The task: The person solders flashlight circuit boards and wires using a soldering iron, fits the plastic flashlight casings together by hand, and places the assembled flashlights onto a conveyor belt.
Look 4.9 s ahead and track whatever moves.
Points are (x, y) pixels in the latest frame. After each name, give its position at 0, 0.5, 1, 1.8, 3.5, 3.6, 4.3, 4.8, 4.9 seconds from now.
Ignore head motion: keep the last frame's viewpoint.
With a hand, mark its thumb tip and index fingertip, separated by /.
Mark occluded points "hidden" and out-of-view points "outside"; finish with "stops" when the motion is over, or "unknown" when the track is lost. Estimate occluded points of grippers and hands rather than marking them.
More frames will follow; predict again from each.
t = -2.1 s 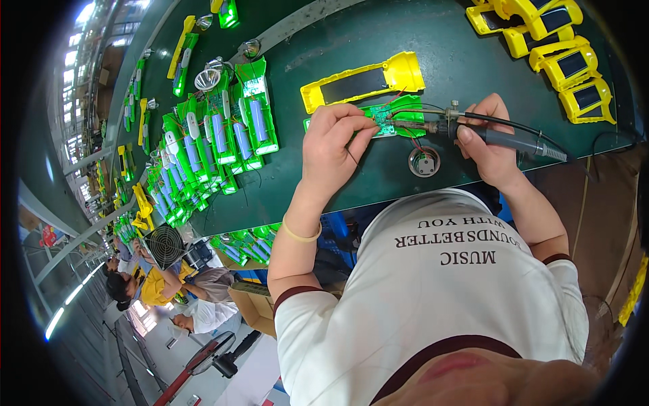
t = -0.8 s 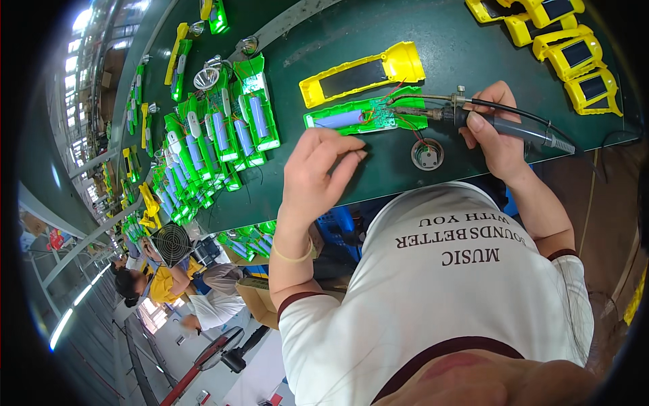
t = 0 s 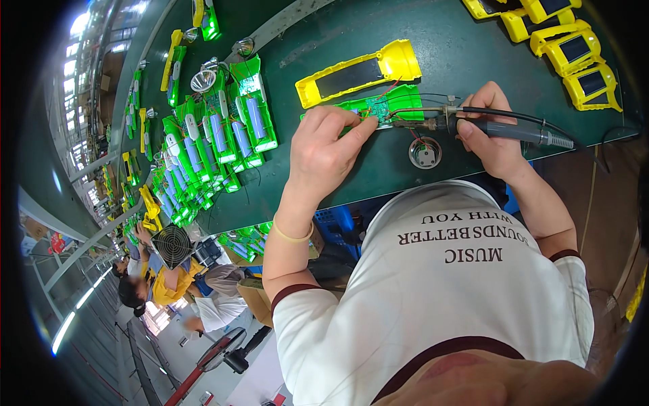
grey soldering iron with solder feeder: (489, 128) (506, 114) (515, 91) (512, 91) (504, 94) (504, 94) (476, 109) (451, 112) (449, 113)
green flashlight half with battery and circuit board: (369, 110) (369, 110) (394, 111) (378, 107) (374, 138) stops
yellow flashlight cover with solar panel: (356, 75) (356, 75) (356, 75) (355, 70) (402, 104) (402, 104) (383, 104) stops
left hand: (361, 132)/(371, 122) (361, 132)/(372, 123) (399, 101)/(397, 92) (367, 85)/(366, 81) (413, 113)/(412, 108) (413, 113)/(412, 108) (336, 106)/(329, 96) (345, 111)/(345, 103) (343, 113)/(345, 104)
right hand: (458, 124)/(471, 115) (493, 105)/(499, 99) (525, 87)/(518, 85) (511, 81)/(505, 81) (491, 83)/(487, 74) (491, 84)/(487, 74) (453, 103)/(468, 94) (419, 112)/(438, 103) (417, 113)/(436, 103)

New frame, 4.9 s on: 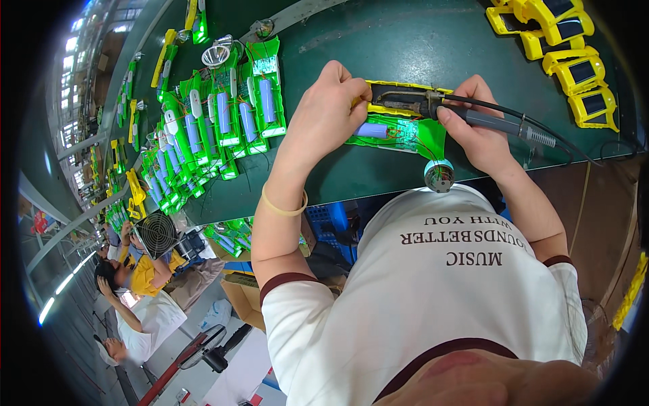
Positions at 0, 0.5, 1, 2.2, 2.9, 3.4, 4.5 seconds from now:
grey soldering iron with solder feeder: (469, 116) (493, 118) (613, 162) (554, 122) (552, 111) (550, 90) (585, 138)
green flashlight half with battery and circuit board: (390, 133) (390, 133) (390, 133) (410, 138) (180, 28) (209, 19) (209, 19)
yellow flashlight cover with solar panel: (402, 99) (414, 99) (414, 99) (410, 117) (178, 11) (198, 3) (198, 3)
green flashlight half with battery and circuit board: hidden hidden hidden hidden outside outside (446, 100)
left hand: (361, 105)/(364, 97) (364, 99)/(365, 92) (352, 103)/(354, 96) (373, 148)/(367, 112) outside outside unknown
right hand: (439, 112)/(456, 105) (474, 113)/(483, 105) (624, 196)/(622, 154) (585, 154)/(563, 107) (588, 155)/(563, 110) (588, 139)/(562, 98) (597, 169)/(592, 135)

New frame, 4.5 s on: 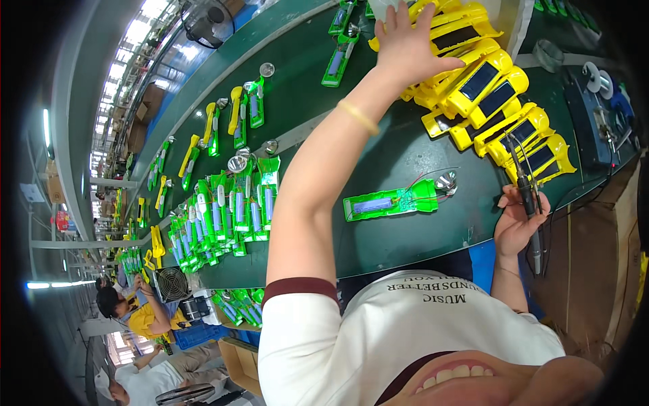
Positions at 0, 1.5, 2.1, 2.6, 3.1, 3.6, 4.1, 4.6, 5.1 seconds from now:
grey soldering iron with solder feeder: (527, 198) (535, 197) (524, 193) (467, 193) (438, 227) (446, 227) (439, 229) (450, 224) (442, 231)
green flashlight half with battery and circuit board: (391, 202) (391, 202) (391, 202) (391, 202) (361, 214) (364, 210) (364, 215) (352, 209) (353, 212)
yellow flashlight cover with solar panel: (446, 36) (358, 181) stops
yellow flashlight cover with solar panel: hidden (368, 68) (336, 122) stops
left hand: (450, 49)/(435, 5) (360, 91)/(360, 81) (334, 232)/(336, 195) (341, 220)/(343, 206) (350, 223)/(351, 215) (347, 217)/(344, 212) (342, 221)/(340, 217) (331, 237)/(322, 235) (345, 226)/(351, 219)
right hand: (544, 221)/(536, 191) (553, 212)/(540, 183) (547, 211)/(529, 177) (469, 186)/(463, 179) (420, 223)/(433, 216) (407, 224)/(420, 216) (408, 227)/(422, 220) (437, 220)/(444, 213) (429, 226)/(439, 220)

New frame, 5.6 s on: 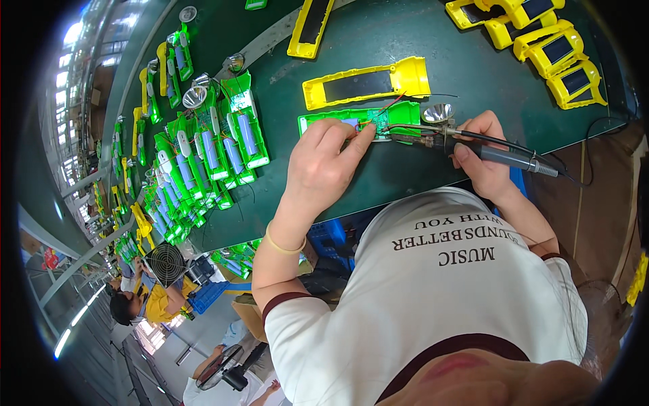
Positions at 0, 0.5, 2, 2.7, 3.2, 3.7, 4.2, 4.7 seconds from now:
grey soldering iron with solder feeder: (481, 152) (493, 149) (503, 134) (490, 111) (472, 101) (483, 103) (482, 101) (471, 103)
green flashlight half with battery and circuit board: (367, 123) (366, 123) (374, 144) stops
yellow flashlight cover with solar panel: (364, 84) (364, 84) (379, 97) (382, 99) (383, 99) (395, 106) (385, 109) (384, 114)
yellow flashlight cover with solar panel: (312, 22) (312, 22) (312, 22) (312, 22) (312, 22) (312, 22) (312, 22) (252, 19)
left hand: (357, 144)/(370, 129) (356, 143)/(370, 129) (387, 112)/(388, 104) (385, 112)/(388, 107) (381, 115)/(383, 110) (394, 119)/(395, 114) (279, 25)/(242, 15) (232, 23)/(228, 18)
right hand: (453, 148)/(466, 141) (483, 143)/(486, 131) (484, 128)/(495, 121) (467, 111)/(483, 102) (444, 93)/(448, 85) (458, 93)/(460, 87) (459, 91)/(463, 82) (445, 98)/(451, 92)

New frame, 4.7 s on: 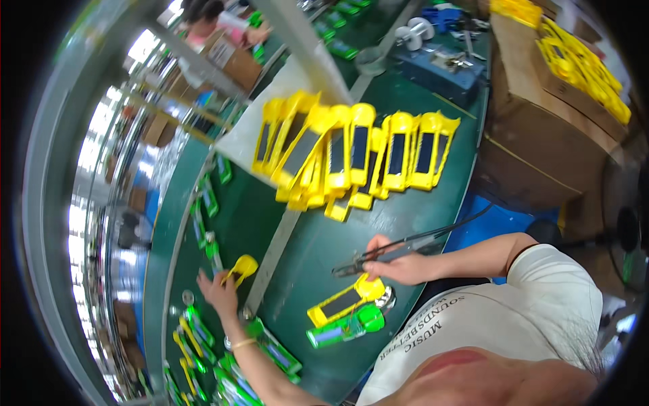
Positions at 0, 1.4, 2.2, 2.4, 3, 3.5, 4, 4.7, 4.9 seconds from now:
grey soldering iron with solder feeder: (385, 256) (394, 245) (393, 247) (398, 242) (397, 247) (374, 279) (373, 286) (352, 225) (387, 231)
yellow flashlight cover with solar panel: (239, 272) (283, 316) (311, 267) (311, 273) (311, 273) (311, 273) (311, 273) (318, 263) (333, 258)
green flashlight half with battery and circuit board: (215, 260) (258, 319) (272, 328) stops
left hand: (228, 278)/(223, 274) (278, 327)/(273, 328) (301, 275)/(294, 270) (310, 309)/(305, 294) (335, 331)/(326, 327) (322, 318)/(320, 314) stops
right hand: (367, 270)/(371, 259) (383, 250)/(382, 240) (380, 252)/(378, 242) (387, 245)/(387, 234) (387, 253)/(387, 241) (358, 294)/(365, 280) (358, 301)/(362, 285) (339, 225)/(331, 222) (387, 228)/(377, 219)

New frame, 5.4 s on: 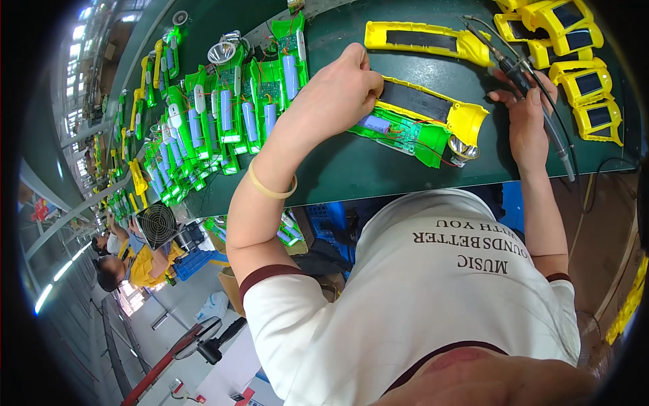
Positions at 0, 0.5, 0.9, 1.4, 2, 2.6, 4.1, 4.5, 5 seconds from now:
grey soldering iron with solder feeder: (531, 94) (530, 71) (533, 138) (539, 112) (535, 125) (538, 112) (528, 150) (520, 154) (521, 146)
green flashlight half with battery and circuit board: (398, 132) (398, 132) (398, 132) (421, 152) outside stops
yellow flashlight cover with solar panel: (421, 106) (424, 97) (416, 113) (426, 131) outside stops
yellow flashlight cover with solar panel: (426, 40) (420, 32) (453, 61) (464, 53) (462, 53) (465, 53) (414, 75) stops
green flashlight half with battery and circuit board: hidden outside outside outside outside outside (447, 108) (445, 110) (452, 116)
left hand: (370, 98)/(373, 92) (369, 90)/(363, 86) (354, 89)/(355, 82) (374, 146)/(378, 128) outside (308, 17)/outside (420, 123)/(425, 115) (418, 123)/(422, 114) (412, 123)/(415, 115)
right hand: (535, 87)/(526, 71) (508, 49)/(501, 39) (526, 117)/(522, 103) (547, 114)/(538, 92) (546, 141)/(534, 113) (548, 115)/(538, 94) (519, 144)/(530, 138) (503, 147)/(519, 143) (495, 132)/(503, 126)

